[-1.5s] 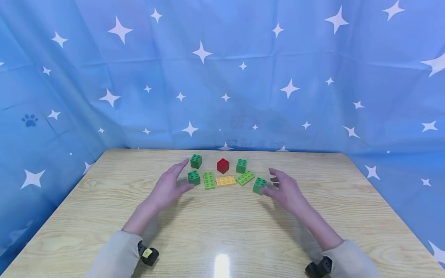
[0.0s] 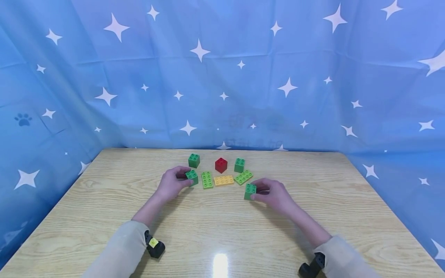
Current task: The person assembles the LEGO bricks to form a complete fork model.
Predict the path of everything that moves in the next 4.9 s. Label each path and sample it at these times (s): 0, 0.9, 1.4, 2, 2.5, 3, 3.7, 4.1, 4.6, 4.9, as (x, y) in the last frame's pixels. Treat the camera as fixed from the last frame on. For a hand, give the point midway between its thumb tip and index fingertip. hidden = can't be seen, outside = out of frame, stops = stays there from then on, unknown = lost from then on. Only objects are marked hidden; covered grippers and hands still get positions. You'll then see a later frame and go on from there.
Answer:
green square brick: (250, 192) (232, 203) (224, 206) (223, 206) stops
green square brick: (192, 178) (190, 181) (196, 185) (208, 194) (215, 197) (218, 197) (220, 197) stops
left hand: (196, 176) (194, 179) (200, 183) (213, 193) (219, 196) (223, 196) (224, 195) stops
right hand: (257, 192) (238, 203) (231, 205) (229, 206) stops

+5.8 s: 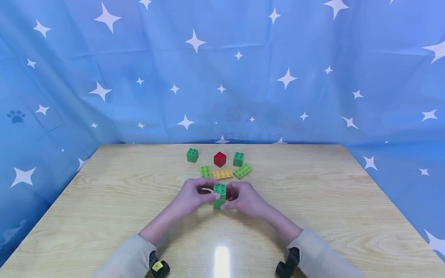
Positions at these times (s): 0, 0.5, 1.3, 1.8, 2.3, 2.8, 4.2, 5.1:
green square brick: (219, 204) (219, 204) (216, 204) (191, 198) (172, 195) (166, 194) stops
green square brick: (220, 192) (219, 191) (216, 192) (189, 186) (170, 183) (164, 183) stops
left hand: (226, 191) (220, 188) (219, 195) (192, 190) (172, 186) (166, 185) (163, 175) (213, 175)
right hand: (226, 203) (227, 199) (225, 196) (199, 189) (180, 186) (175, 185) (217, 175) (259, 169)

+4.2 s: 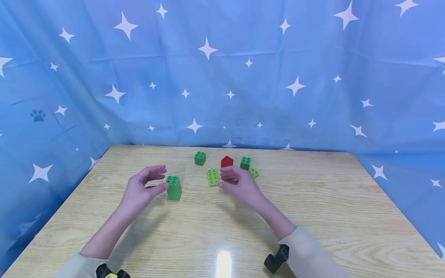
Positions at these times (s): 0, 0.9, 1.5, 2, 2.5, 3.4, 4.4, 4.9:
lime green flat plate: (213, 178) (213, 178) (215, 179) (215, 180) (215, 183) (221, 190) (223, 194) (223, 194)
lime green flat plate: (253, 174) (253, 174) (251, 176) (250, 176) (251, 178) (255, 183) (250, 192) (244, 195)
left hand: (172, 176) (221, 178) (220, 176) (220, 177) (219, 181) (225, 190) (226, 194) (226, 194)
right hand: (225, 178) (266, 173) (260, 175) (257, 177) (259, 178) (262, 183) (256, 192) (250, 195)

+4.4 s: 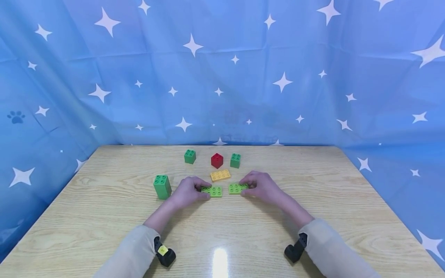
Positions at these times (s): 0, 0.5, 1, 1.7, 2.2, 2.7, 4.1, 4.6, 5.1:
right hand: (245, 189) (240, 192) (239, 192) (239, 193) (239, 193) (239, 193) (242, 156) stops

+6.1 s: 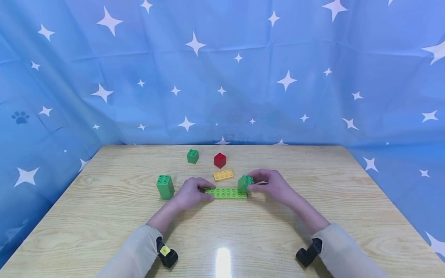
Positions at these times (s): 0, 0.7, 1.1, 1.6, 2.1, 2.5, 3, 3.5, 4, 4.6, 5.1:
right hand: (253, 182) (252, 186) (252, 186) (251, 186) (251, 186) (251, 187) (249, 186) (247, 189) (248, 189) (247, 181) (244, 160)

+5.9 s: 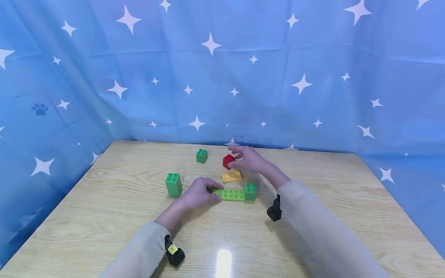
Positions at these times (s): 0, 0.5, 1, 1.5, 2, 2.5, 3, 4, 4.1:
red square brick: (229, 161) (229, 161) (232, 164) (235, 161) (236, 170) (237, 184) (237, 186) (236, 191) (236, 191)
right hand: (234, 156) (232, 158) (235, 161) (240, 158) (242, 168) (241, 182) (242, 184) (240, 189) (240, 189)

